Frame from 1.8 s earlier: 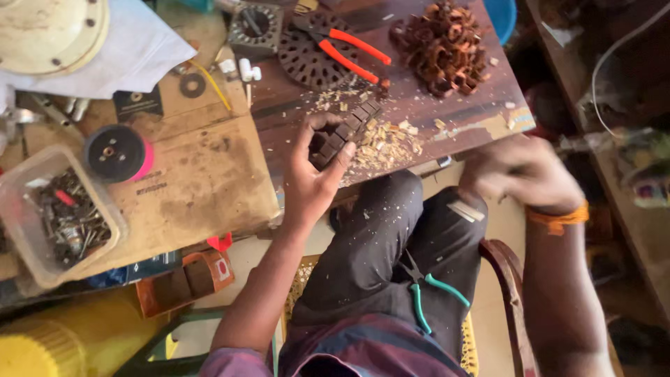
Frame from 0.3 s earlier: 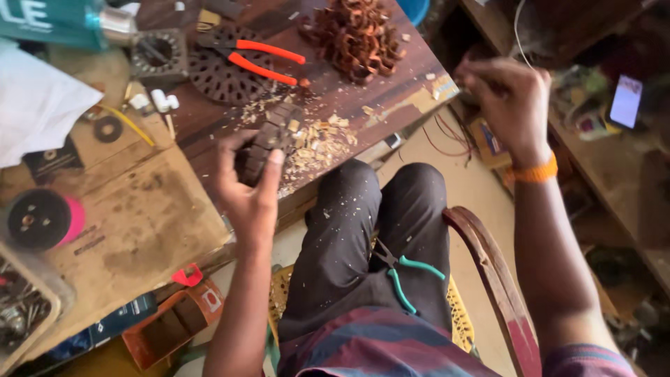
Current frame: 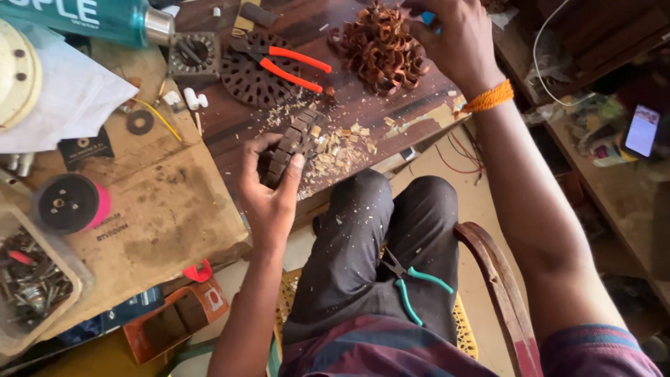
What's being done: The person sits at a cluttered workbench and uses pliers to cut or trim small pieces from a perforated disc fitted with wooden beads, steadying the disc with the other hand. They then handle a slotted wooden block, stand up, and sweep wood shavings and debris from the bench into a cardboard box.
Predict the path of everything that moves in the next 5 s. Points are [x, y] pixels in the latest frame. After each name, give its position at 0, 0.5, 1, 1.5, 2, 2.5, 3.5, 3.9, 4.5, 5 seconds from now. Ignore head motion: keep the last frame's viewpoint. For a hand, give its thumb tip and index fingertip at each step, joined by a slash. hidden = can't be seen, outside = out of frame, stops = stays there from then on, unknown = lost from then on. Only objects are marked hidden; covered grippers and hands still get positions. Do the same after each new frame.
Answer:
slotted round metal stator disc: [291, 148] [296, 137] [292, 140] [302, 143] [298, 144] [296, 141] [295, 141] [283, 146] [287, 141] [303, 140]
left hand: [297, 156]/[281, 144] [303, 149]/[286, 131] [303, 150]/[281, 129] [311, 154]/[289, 133] [307, 153]/[286, 136] [304, 151]/[283, 132] [301, 153]/[262, 132] [281, 141]/[263, 128] [296, 145]/[279, 134] [309, 148]/[292, 133]
right hand: [414, 21]/[415, 7] [393, 122]/[390, 123] [316, 141]/[312, 133] [317, 141]/[321, 137] [328, 141]/[331, 140] [309, 144]/[311, 131] [315, 126]/[309, 96] [292, 134]/[286, 100] [313, 129]/[312, 126] [328, 138]/[327, 142]

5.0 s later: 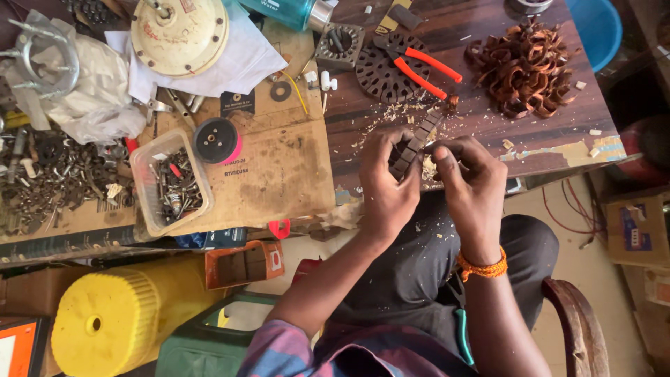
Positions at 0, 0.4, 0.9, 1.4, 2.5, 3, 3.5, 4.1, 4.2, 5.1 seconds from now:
slotted round metal stator disc: [416, 143] [421, 150] [400, 139] [391, 144] [403, 142] stops
left hand: [418, 153]/[409, 135] [424, 162]/[414, 143] [407, 149]/[379, 115] [390, 150]/[375, 126] [401, 156]/[376, 117] [407, 160]/[384, 140] [398, 155]/[361, 122] [405, 161]/[364, 120] [407, 162]/[371, 117] [403, 159]/[361, 116]
right hand: [440, 148]/[437, 152] [437, 153]/[434, 155] [453, 151]/[454, 152] [412, 140]/[418, 134] [429, 140]/[434, 133] [419, 144]/[428, 134] [422, 151]/[433, 141] [419, 152]/[426, 143] [435, 154]/[442, 148] [422, 136]/[423, 134]

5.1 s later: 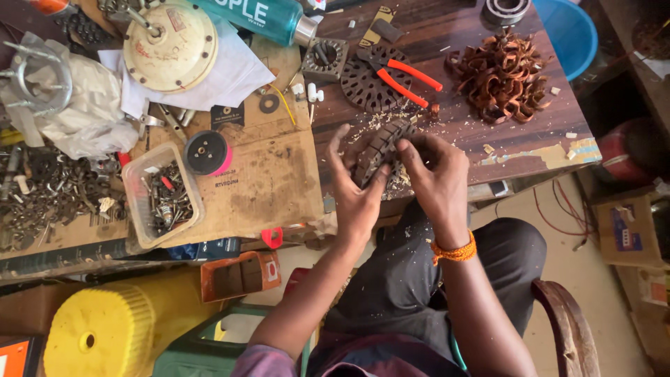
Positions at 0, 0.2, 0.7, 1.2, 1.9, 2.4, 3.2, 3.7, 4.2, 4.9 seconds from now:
left hand: [387, 166]/[345, 126] [385, 169]/[342, 132] [389, 155]/[376, 132] [384, 164]/[377, 139] [386, 172]/[375, 148] [388, 174]/[379, 145] [383, 172]/[370, 146] [386, 169]/[384, 140] [370, 150]/[365, 129] [389, 162]/[381, 146]
right hand: [404, 144]/[405, 142] [399, 151]/[402, 149] [416, 161]/[414, 163] [411, 167]/[415, 159] [395, 165]/[401, 160] [397, 167]/[404, 160] [397, 168]/[404, 163] [397, 160]/[417, 128] [414, 154]/[420, 134] [398, 170]/[400, 155]

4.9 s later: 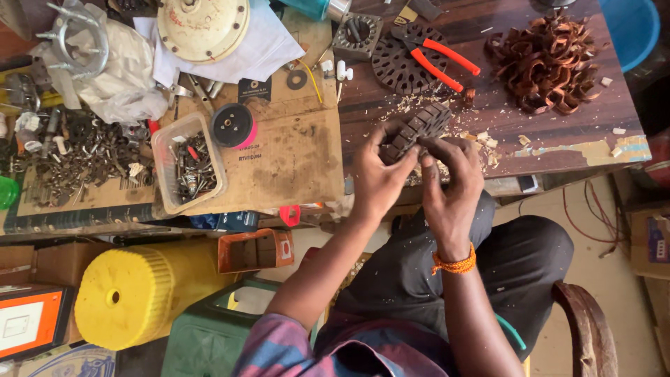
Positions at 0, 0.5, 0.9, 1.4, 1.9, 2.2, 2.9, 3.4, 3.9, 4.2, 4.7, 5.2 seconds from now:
slotted round metal stator disc: [415, 132] [419, 138] [419, 141] [406, 139] [390, 148] [389, 148] [343, 124] [398, 145] [638, 287] [610, 330] [556, 233] [535, 234]
teal-handled pliers: [509, 330] [509, 330] [509, 330] [509, 330] [509, 330] [509, 330] [509, 330] [509, 330] [509, 330] [509, 330] [484, 316] outside
left hand: [416, 147]/[409, 130] [422, 153]/[411, 140] [424, 150]/[409, 143] [415, 144]/[408, 112] [392, 144]/[385, 116] [388, 147]/[384, 117] [322, 137]/[314, 99] [343, 149]/[363, 110] outside outside/[648, 294] [525, 236]/[560, 229] [509, 234]/[551, 223]
right hand: [426, 155]/[429, 140] [426, 153]/[431, 144] [432, 155]/[436, 152] [422, 142]/[435, 107] [406, 145]/[420, 108] [403, 146]/[422, 109] [538, 186]/[517, 182] [501, 232]/[472, 205] outside/[638, 250] [656, 354]/[620, 287] [469, 350]/[479, 303] outside

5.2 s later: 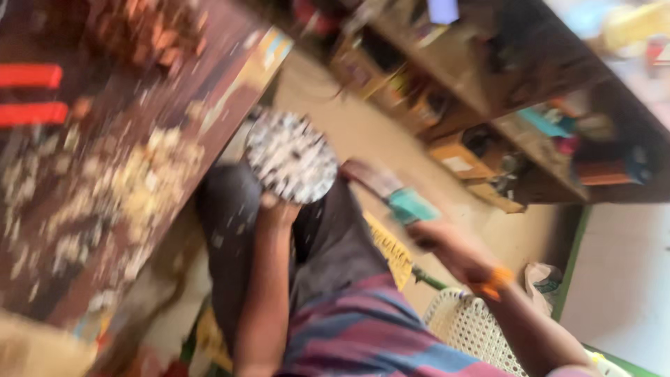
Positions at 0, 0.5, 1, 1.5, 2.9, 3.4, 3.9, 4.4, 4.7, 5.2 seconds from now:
slotted round metal stator disc: [291, 157] [320, 161] [327, 163] [323, 159] [277, 234] hidden outside outside outside outside
teal-handled pliers: [406, 204] [396, 192] [409, 183] [376, 196] [365, 152] outside stops
left hand: [276, 180]/[292, 135] [306, 211]/[297, 116] [317, 211]/[307, 119] [339, 207]/[304, 120] [238, 246]/[262, 166] unknown
right hand: [412, 228]/[401, 217] [379, 206]/[389, 166] [387, 204]/[389, 184] [383, 211]/[386, 175] [357, 193]/[364, 148] [91, 287]/[28, 251] [389, 176]/[392, 159] [390, 169]/[393, 159] [387, 166]/[391, 159] [416, 198]/[419, 206]

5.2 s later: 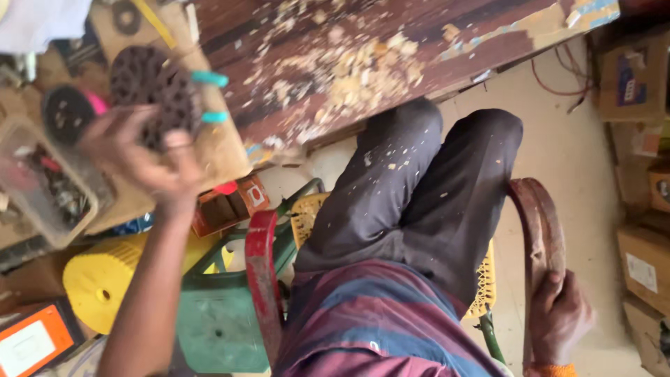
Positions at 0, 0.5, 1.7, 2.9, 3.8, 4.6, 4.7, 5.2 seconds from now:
left hand: [186, 134]/[157, 116] [146, 133]/[125, 127] [323, 177]/[319, 161] outside outside [486, 59]/[478, 46] [441, 114]/[434, 98] [312, 353]/[316, 342]
right hand: [557, 273]/[552, 280] [567, 288]/[562, 283] [624, 287]/[602, 274] [657, 277]/[629, 265] outside/[639, 273] [613, 130]/[586, 142] [661, 95]/[627, 112] [600, 112]/[575, 137]

